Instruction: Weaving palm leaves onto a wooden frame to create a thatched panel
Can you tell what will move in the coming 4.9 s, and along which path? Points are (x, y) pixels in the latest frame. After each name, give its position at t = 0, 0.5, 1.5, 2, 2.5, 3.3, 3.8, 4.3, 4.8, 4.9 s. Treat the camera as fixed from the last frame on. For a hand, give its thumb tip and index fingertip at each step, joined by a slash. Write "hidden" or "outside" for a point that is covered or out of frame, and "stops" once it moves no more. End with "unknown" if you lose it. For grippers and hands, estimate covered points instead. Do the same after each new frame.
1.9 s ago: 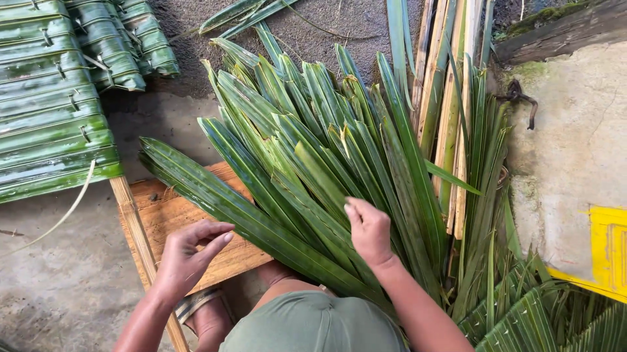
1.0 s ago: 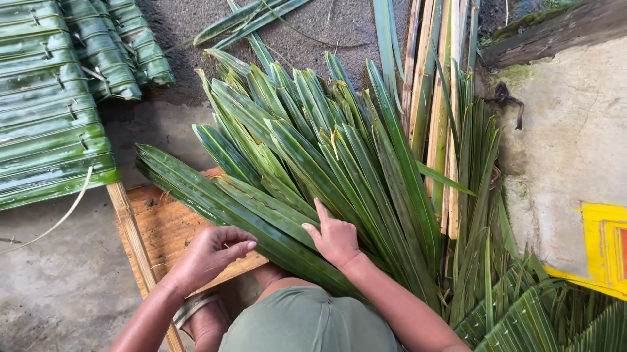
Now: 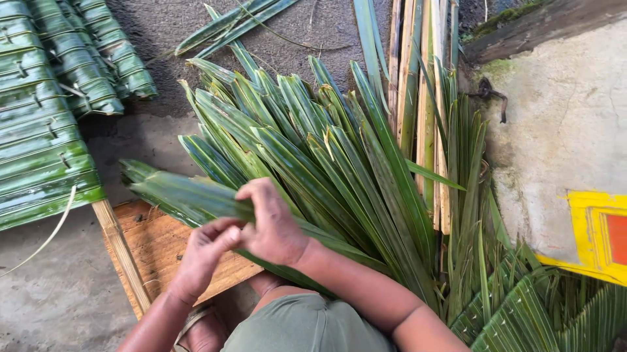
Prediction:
long green palm leaves: (250, 210) (241, 219) (231, 201) (203, 223) (201, 231) (99, 211) (175, 235) (184, 220) stops
left hand: (237, 236)/(246, 223) (205, 195)/(214, 184) (215, 185)/(210, 170) (198, 202)/(191, 187) (192, 218)/(187, 202) (11, 205)/outside (70, 273)/(67, 273) (72, 245)/(68, 249) stops
right hand: (226, 230)/(241, 196) (358, 213)/(355, 205) (234, 180)/(232, 164) (169, 187)/(160, 179) (175, 191)/(175, 177) (216, 221)/(221, 223) (177, 240)/(178, 231) (165, 228)/(168, 220) (160, 224)/(162, 215) (151, 229)/(156, 221)

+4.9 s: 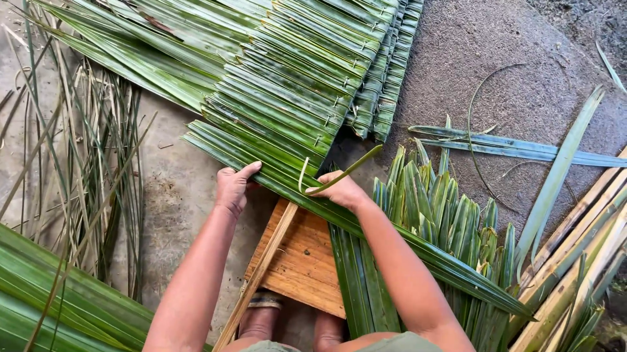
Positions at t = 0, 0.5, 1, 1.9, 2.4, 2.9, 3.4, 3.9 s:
long green palm leaves: (333, 209) (332, 210) (327, 208) (327, 209) (325, 206) (329, 209) (322, 209) (316, 206)
left hand: (258, 164)/(252, 163) (262, 163)/(257, 173) (288, 180)/(280, 184) (284, 178)/(281, 185) (292, 180)/(285, 182) stops
right hand: (308, 197)/(314, 193) (309, 193)/(313, 188) (303, 196)/(308, 190) (304, 196)/(307, 189) (305, 196)/(308, 190) (304, 196)/(307, 190) (299, 196)/(304, 191) (321, 186)/(322, 176)

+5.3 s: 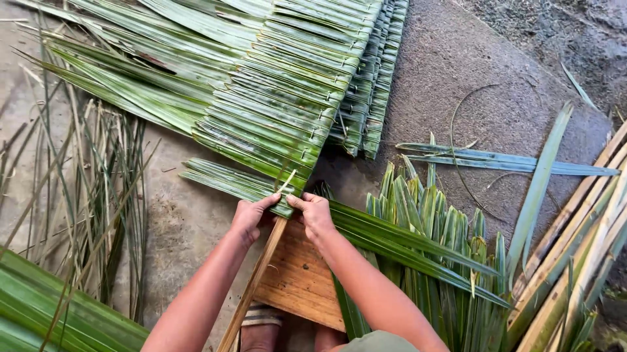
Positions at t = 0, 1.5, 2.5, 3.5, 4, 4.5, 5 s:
long green palm leaves: (289, 203) (215, 171) (207, 180) (200, 189) (201, 190) (196, 189) (196, 188)
thatched palm panel on a wooden slat: (265, 73) (273, 87) (275, 85) (271, 83) (274, 88) (275, 91) (270, 92)
left hand: (281, 193)/(272, 204) (292, 189)/(279, 197) (289, 194)/(278, 196) (282, 194)/(278, 208) (279, 203)/(275, 214) (283, 197)/(280, 214) (278, 203)/(274, 210)
right hand: (287, 196)/(290, 194) (299, 199)/(304, 192) (308, 194)/(305, 195) (304, 205)/(303, 205) (316, 185)/(309, 183) (309, 194)/(300, 196) (310, 196)/(305, 191)

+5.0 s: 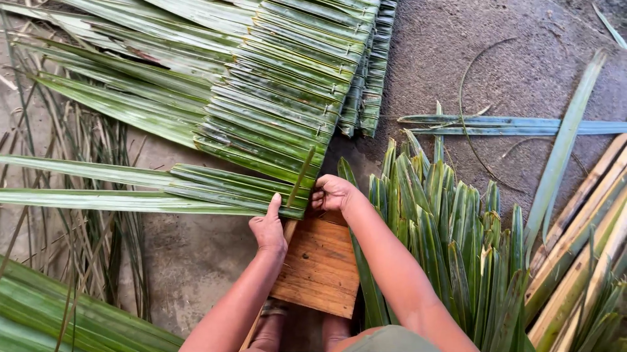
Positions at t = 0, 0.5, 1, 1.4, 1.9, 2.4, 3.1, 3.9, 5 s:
long green palm leaves: (191, 191) (195, 190) (202, 186) (203, 176) (205, 179) (201, 186) (203, 186) (202, 175) (195, 168)
left hand: (277, 199)/(274, 206) (280, 191)/(274, 199) (283, 187)/(279, 199) (286, 185)/(280, 200) (284, 190)/(276, 207) (277, 198)/(274, 209) (281, 199)/(276, 208) (287, 188)/(277, 195) (292, 183)/(278, 196)
right hand: (311, 189)/(305, 183) (311, 205)/(316, 203) (309, 197)/(303, 205) (311, 194)/(305, 201) (297, 218)/(307, 199) (296, 222)/(303, 207) (303, 215)/(306, 204) (300, 189)/(304, 191) (299, 184)/(303, 184)

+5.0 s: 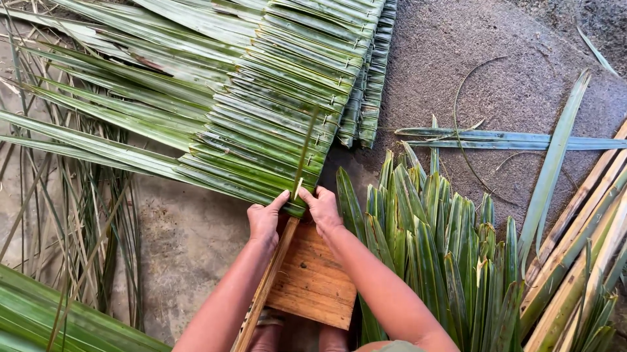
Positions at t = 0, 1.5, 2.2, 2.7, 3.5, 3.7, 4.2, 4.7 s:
long green palm leaves: (196, 170) (196, 168) (184, 165) (187, 168) (194, 166) (191, 168) (181, 172) (187, 170)
thatched palm panel on a wooden slat: (260, 88) (264, 87) (255, 80) (257, 81) (259, 81) (255, 82) (259, 84) (261, 75)
left hand: (292, 187)/(278, 200) (289, 194)/(279, 203) (284, 191)/(276, 197) (287, 191)/(275, 199) (275, 187)/(263, 197) (275, 188)/(264, 197) (159, 160)/(162, 181) (155, 131)/(124, 131)
right hand: (299, 188)/(302, 188) (300, 214)/(304, 192) (305, 191)/(314, 186) (291, 185)/(300, 178) (290, 184)/(301, 176) (286, 188)/(297, 178) (292, 192)/(299, 180) (294, 190)/(301, 179)

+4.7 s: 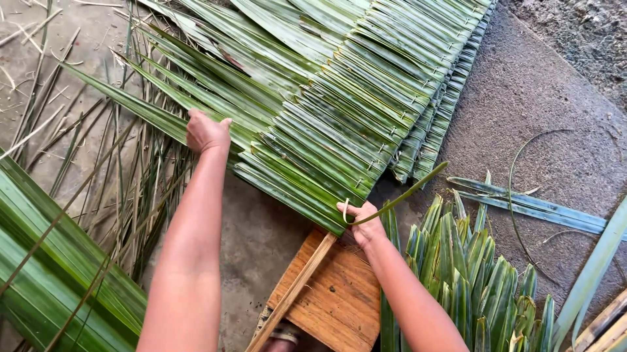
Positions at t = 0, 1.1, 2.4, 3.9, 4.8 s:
long green palm leaves: (247, 164) (244, 171) (251, 160) stops
thatched palm panel on a wooden slat: (338, 93) (336, 97) (331, 108) (330, 101) (328, 102)
left hand: (229, 122)/(204, 115) (267, 191)/(266, 199) (335, 198)/(322, 200) (338, 195)/(328, 202) (340, 198)/(328, 204)

